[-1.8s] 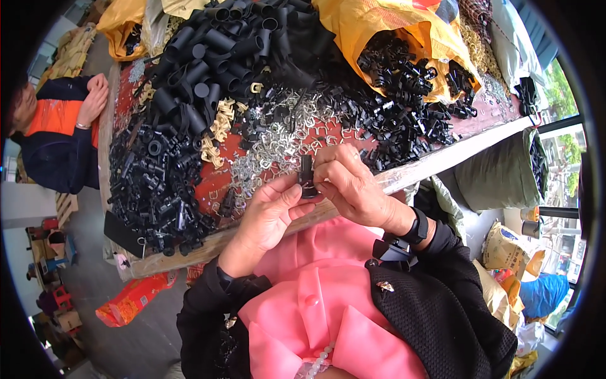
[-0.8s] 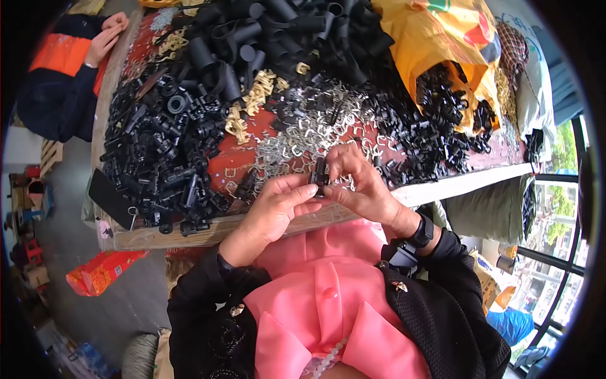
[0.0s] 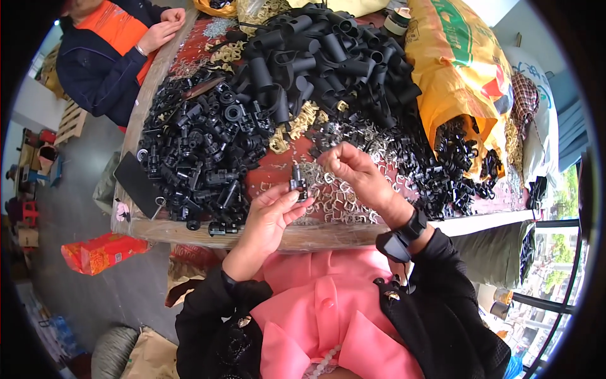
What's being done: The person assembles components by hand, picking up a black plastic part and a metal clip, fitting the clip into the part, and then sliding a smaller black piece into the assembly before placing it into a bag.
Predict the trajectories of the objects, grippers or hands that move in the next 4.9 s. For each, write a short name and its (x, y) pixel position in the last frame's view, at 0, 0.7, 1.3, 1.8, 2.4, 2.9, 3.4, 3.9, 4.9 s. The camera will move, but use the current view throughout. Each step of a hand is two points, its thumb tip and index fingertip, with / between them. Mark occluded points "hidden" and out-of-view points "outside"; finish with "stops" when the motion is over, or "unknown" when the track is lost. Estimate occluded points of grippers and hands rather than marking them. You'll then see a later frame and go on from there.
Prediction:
black plastic lock core: (297, 182) (360, 193) (351, 194) (354, 195) (363, 193) (368, 197) (349, 172) (339, 172) (366, 196)
beige plastic clip: hidden hidden (350, 202) (353, 203) (363, 202) (353, 190) (344, 178) (331, 176) (359, 195)
small black plastic button: hidden hidden hidden hidden (386, 194) (368, 202) hidden hidden hidden
black tubular handle with strap: hidden hidden hidden hidden hidden hidden (377, 117) (378, 138) (390, 198)
left hand: (291, 193)/(298, 186) (349, 201)/(357, 197) (345, 201)/(351, 199) (349, 203)/(354, 200) (358, 202)/(362, 195) (361, 202)/(367, 202) (342, 179)/(348, 180) (333, 174)/(336, 168) (363, 201)/(362, 188)
right hand: (329, 166)/(328, 166) (363, 191)/(365, 188) (412, 178)/(414, 170) (413, 185)/(412, 177) (391, 198)/(386, 187) (369, 210)/(374, 197) (383, 131)/(388, 121) (388, 169)/(391, 153) (402, 204)/(406, 191)

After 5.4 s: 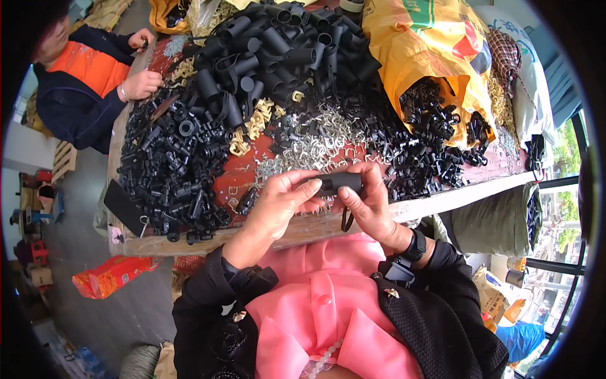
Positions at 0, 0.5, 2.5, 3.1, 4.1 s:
black tubular handle with strap: (336, 184) (341, 210) (414, 223) hidden hidden
black plastic lock core: (248, 200) (248, 200) hidden (260, 189) (271, 198)
left hand: (318, 182)/(321, 174) (326, 199)/(316, 170) (289, 205)/(282, 173) (265, 192)/(260, 174) (286, 201)/(287, 192)
right hand: (345, 189)/(351, 175) (346, 244)/(313, 187) (407, 229)/(400, 219) (361, 203)/(359, 196) (318, 178)/(315, 174)

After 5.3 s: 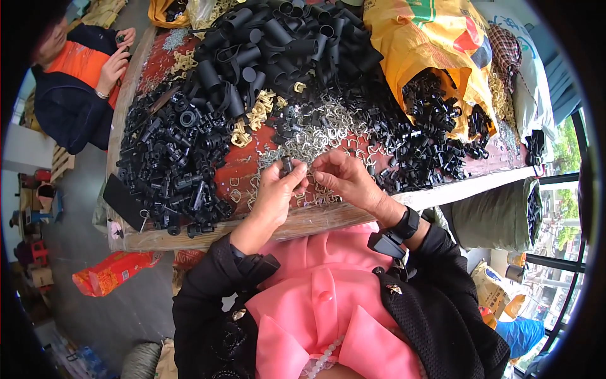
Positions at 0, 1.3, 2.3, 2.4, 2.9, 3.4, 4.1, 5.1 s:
black plastic lock core: (288, 169) (322, 182) (310, 170) (310, 166) (317, 160) (315, 164) (326, 178) (260, 133)
small silver metal clip: hidden hidden (348, 136) (350, 140) (329, 170) (338, 162) hidden hidden
left hand: (304, 167)/(303, 167) (312, 185)/(325, 179) (301, 176)/(308, 173) (301, 174)/(309, 170) (308, 167)/(318, 160) (306, 173)/(315, 164) (315, 188)/(323, 178) (261, 141)/(255, 126)
right hand: (317, 174)/(318, 173) (327, 195)/(326, 188) (346, 143)/(348, 145) (347, 144)/(347, 151) (336, 173)/(336, 178) (340, 166)/(342, 167) (334, 192)/(337, 186) (332, 199)/(336, 196)

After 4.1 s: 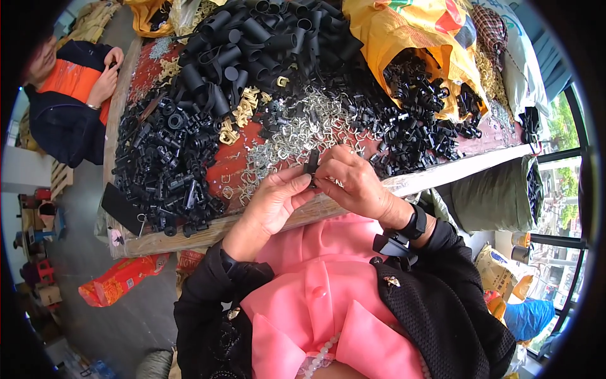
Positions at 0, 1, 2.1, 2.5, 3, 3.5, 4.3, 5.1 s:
black plastic lock core: (312, 167) (247, 129) (212, 161) (247, 151) (269, 156) (277, 158) (288, 169) (261, 153)
beige plastic clip: hidden hidden hidden (270, 156) (290, 166) (290, 162) (295, 172) (262, 162)
left hand: (303, 177)/(311, 167) (248, 137)/(241, 124) (211, 173)/(213, 162) (244, 165)/(247, 151) (265, 172)/(266, 156) (271, 173)/(275, 157) (279, 182)/(285, 169) (256, 164)/(262, 157)
right hand: (322, 179)/(324, 173) (322, 188)/(326, 185) (239, 159)/(237, 154) (278, 143)/(268, 146) (299, 152)/(286, 154) (295, 160)/(287, 157) (299, 169)/(296, 165) (347, 142)/(348, 129)

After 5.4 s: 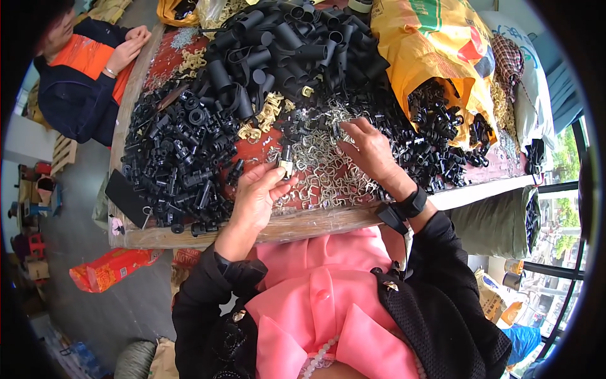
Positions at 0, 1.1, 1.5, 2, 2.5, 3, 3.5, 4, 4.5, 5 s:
black plastic lock core: (286, 161) (316, 163) (325, 169) (332, 176) (324, 160) (311, 161) (317, 159) (316, 171) (331, 193) (330, 189)
beige plastic clip: (286, 169) (316, 171) (323, 178) (329, 181) (318, 169) (306, 170) (308, 164) (307, 170) (325, 189) (325, 185)
small black plastic button: (340, 134) (327, 177) (331, 182) (335, 181) hidden hidden hidden hidden hidden hidden
black tubular handle with strap: hidden hidden hidden hidden hidden (388, 99) (396, 136) (362, 197) (349, 195) (351, 193)
left hand: (278, 169)/(286, 165) (310, 178)/(312, 165) (316, 183)/(321, 172) (324, 177)/(335, 173) (313, 168)/(319, 164) (299, 168)/(306, 162) (303, 163)/(308, 153) (308, 175)/(310, 163) (328, 194)/(327, 180) (332, 192)/(329, 180)
right hand: (343, 140)/(343, 128) (337, 181)/(330, 163) (336, 178)/(335, 164) (339, 177)/(340, 165) (377, 90)/(390, 81) (402, 101)/(408, 89) (414, 114)/(390, 106) (358, 161)/(333, 167) (338, 173)/(327, 161) (345, 145)/(323, 160)

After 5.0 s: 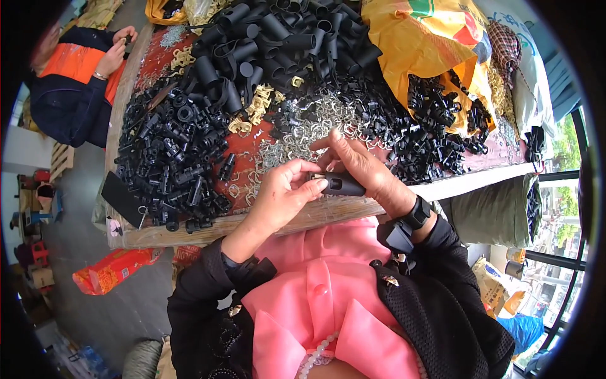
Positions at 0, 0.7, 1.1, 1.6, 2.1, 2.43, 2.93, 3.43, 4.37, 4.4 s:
black tubular handle with strap: (344, 185) (340, 180) (362, 166) (332, 223) (429, 211) hidden hidden hidden hidden hidden
left hand: (324, 184)/(321, 171) (306, 160)/(323, 155) (318, 151)/(342, 148) (331, 154)/(358, 138) (258, 121)/(250, 110) (248, 131)/(244, 127) (229, 143)/(227, 139) (227, 146)/(224, 145) (261, 160)/(263, 154) (265, 161)/(268, 156)
right hand: (335, 135)/(315, 152) (326, 221)/(325, 150) (348, 200)/(350, 147) (335, 259)/(318, 206) (422, 209)/(421, 202) (420, 248)/(421, 236) (337, 184)/(329, 165) (259, 148)/(255, 145) (280, 157)/(279, 145) (283, 160)/(282, 148)

